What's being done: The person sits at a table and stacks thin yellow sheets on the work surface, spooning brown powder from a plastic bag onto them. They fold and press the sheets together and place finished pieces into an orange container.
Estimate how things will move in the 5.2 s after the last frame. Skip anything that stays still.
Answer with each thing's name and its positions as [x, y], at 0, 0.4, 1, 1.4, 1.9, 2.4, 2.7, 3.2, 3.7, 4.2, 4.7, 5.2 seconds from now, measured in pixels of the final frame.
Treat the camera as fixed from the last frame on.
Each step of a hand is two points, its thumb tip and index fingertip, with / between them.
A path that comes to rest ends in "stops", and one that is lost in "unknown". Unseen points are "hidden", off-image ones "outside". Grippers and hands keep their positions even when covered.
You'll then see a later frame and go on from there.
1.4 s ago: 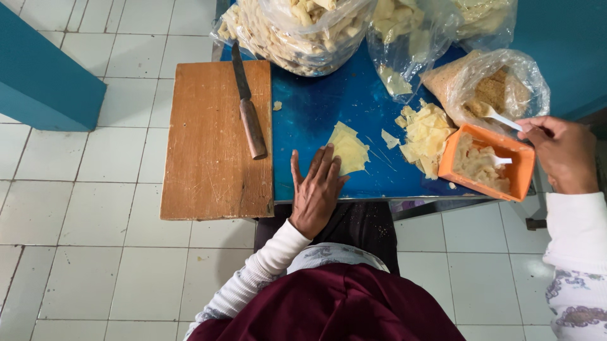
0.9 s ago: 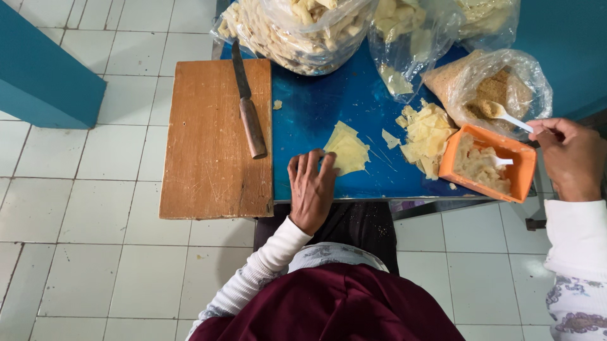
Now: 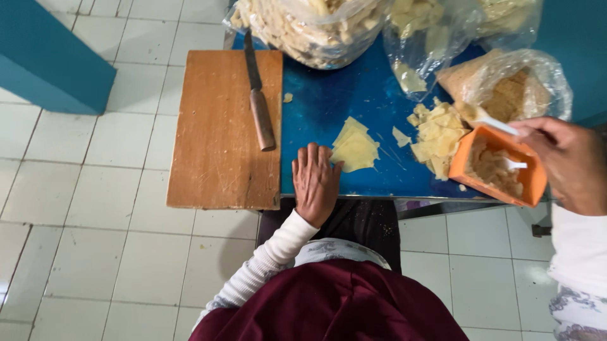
white plastic spoon: [489, 120] [376, 153] [370, 158] [382, 153] [514, 110] [492, 119] stops
left hand: [340, 165]/[329, 157] [336, 162]/[328, 157] [333, 156]/[329, 159] [342, 156]/[335, 157] [352, 170]/[347, 156] [350, 168]/[348, 156] [352, 172]/[349, 156] [354, 172]/[350, 159] [347, 159]/[348, 154] [352, 162]/[350, 154] [353, 154]/[350, 150] [351, 159]/[348, 148]
right hand: [524, 134]/[515, 130] [400, 151]/[396, 148] [398, 166]/[391, 157] [411, 159]/[406, 154] [539, 116]/[537, 112] [370, 176]/[376, 158] [361, 169]/[362, 157] [363, 168]/[364, 157] [364, 153]/[365, 150] [360, 159]/[360, 151] [359, 155]/[359, 149] [357, 153]/[358, 146]

